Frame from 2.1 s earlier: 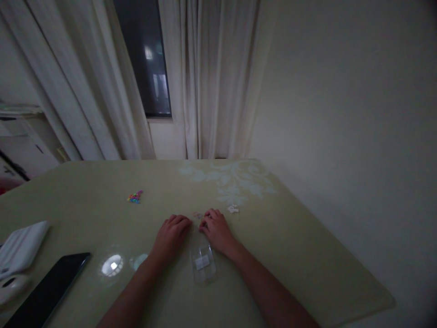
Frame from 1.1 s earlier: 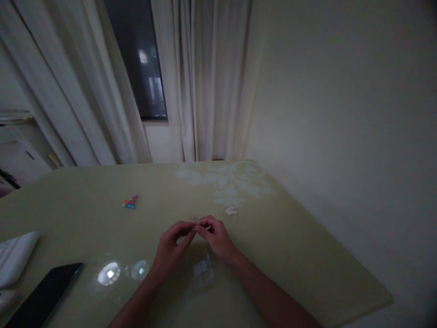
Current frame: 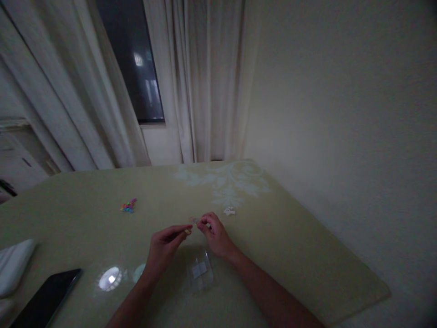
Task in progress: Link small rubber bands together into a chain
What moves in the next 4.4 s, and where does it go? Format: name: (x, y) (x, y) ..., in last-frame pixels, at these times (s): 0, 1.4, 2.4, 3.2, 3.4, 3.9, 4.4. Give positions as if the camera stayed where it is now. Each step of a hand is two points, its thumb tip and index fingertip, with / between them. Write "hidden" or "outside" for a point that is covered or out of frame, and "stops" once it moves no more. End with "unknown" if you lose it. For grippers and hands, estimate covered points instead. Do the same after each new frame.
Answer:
bunch of yellow rubber bands: (188, 231) (167, 221) (177, 232) (166, 219) (167, 219) (176, 224) (174, 223)
left hand: (189, 231)/(190, 227) (169, 218)/(169, 217) (179, 230)/(176, 229) (169, 218)/(165, 217) (170, 218)/(168, 217) (179, 223)/(177, 221) (177, 222)/(175, 218)
right hand: (197, 224)/(197, 227) (192, 220)/(189, 222) (190, 220)/(188, 221) (203, 213)/(200, 214) (198, 218)/(198, 218) (180, 219)/(180, 219) (175, 224)/(178, 224)

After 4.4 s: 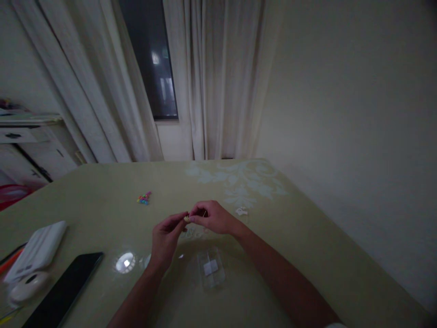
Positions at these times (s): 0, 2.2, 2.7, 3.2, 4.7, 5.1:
bunch of yellow rubber bands: (186, 219) hidden hidden hidden (206, 259) (206, 259)
left hand: (189, 219)/(187, 214) (207, 255)/(206, 260) (210, 257)/(207, 264) (209, 256)/(209, 264) (193, 217)/(192, 214) (193, 217)/(192, 215)

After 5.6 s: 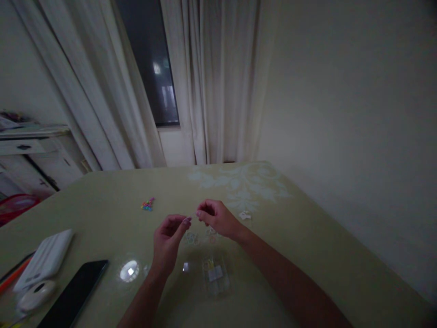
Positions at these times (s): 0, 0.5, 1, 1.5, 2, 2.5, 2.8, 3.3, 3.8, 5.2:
bunch of pink rubber bands: (188, 220) (190, 224) (193, 225) (191, 223) (185, 221) (181, 221) (198, 227) (201, 231) (214, 216) (213, 230)
left hand: (188, 221)/(186, 220) (192, 223)/(189, 223) (195, 225)/(193, 220) (193, 223)/(190, 222) (187, 219)/(187, 216) (186, 220)/(184, 217) (200, 227)/(196, 226) (204, 231)/(201, 230) (194, 233)/(194, 228) (204, 239)/(204, 242)
right hand: (196, 214)/(197, 215) (197, 211)/(198, 213) (193, 223)/(194, 224) (217, 230)/(214, 226) (220, 223)/(216, 223) (209, 229)/(203, 227) (204, 230)/(204, 227) (205, 231)/(207, 231) (217, 218)/(218, 219) (218, 230)/(218, 230)

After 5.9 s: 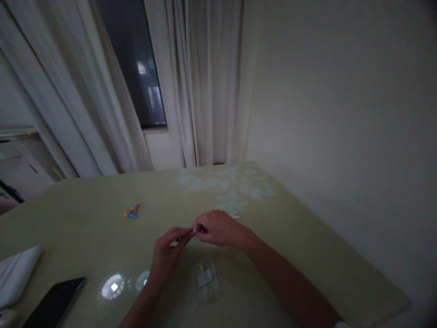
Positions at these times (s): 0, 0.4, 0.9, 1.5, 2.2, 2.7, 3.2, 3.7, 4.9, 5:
bunch of pink rubber bands: (195, 230) (194, 231) (200, 222) (207, 212) (210, 196) (211, 198) (211, 196) (203, 253) (207, 266) (207, 266)
left hand: (193, 234)/(194, 233) (193, 233)/(194, 230) (191, 234)/(193, 229) (190, 222)/(191, 224) (203, 197)/(206, 197) (206, 198)/(213, 192) (206, 199)/(214, 195) (198, 228)/(204, 233) (193, 238)/(198, 239) (185, 233)/(189, 233)
right hand: (199, 234)/(199, 234) (195, 232)/(194, 232) (193, 232)/(195, 230) (209, 214)/(208, 213) (207, 198)/(209, 199) (208, 200)/(210, 199) (210, 200)/(210, 200) (206, 253)/(205, 253) (213, 237)/(212, 235) (216, 232)/(215, 230)

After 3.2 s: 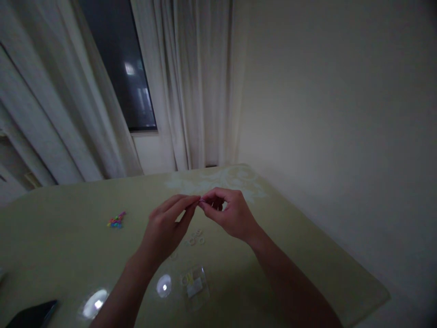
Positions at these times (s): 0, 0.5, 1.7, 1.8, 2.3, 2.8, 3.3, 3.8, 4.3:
bunch of pink rubber bands: (201, 201) (194, 260) (198, 274) stops
bunch of pale green rubber bands: hidden hidden hidden hidden hidden hidden (194, 224) (196, 211) (195, 210)
left hand: (195, 204)/(203, 200) (188, 234)/(195, 240) (184, 245)/(188, 246) (175, 240)/(180, 240) (167, 244)/(170, 244) (153, 248)/(157, 247) (184, 221)/(185, 221) (195, 212)/(196, 210) (195, 212)/(193, 211)
right hand: (199, 205)/(199, 205) (197, 261)/(195, 261) (204, 243)/(204, 241) (208, 238)/(207, 235) (203, 241)/(203, 238) (203, 243)/(203, 239) (193, 226)/(193, 225) (195, 211)/(198, 209) (195, 210)/(196, 210)

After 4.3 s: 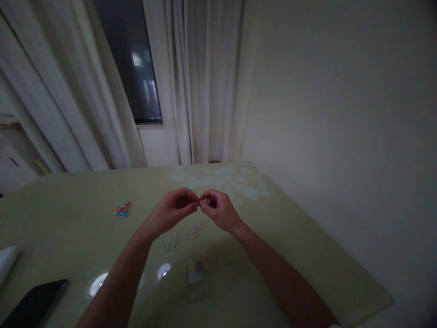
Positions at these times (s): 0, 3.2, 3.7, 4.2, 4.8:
bunch of pale green rubber bands: (199, 203) hidden hidden (201, 202) (205, 196)
pale green rubber band: hidden (184, 216) (193, 209) (198, 203) hidden
left hand: (200, 205)/(198, 204) (187, 215)/(187, 216) (193, 208)/(196, 208) (198, 201)/(206, 198) (188, 201)/(192, 197)

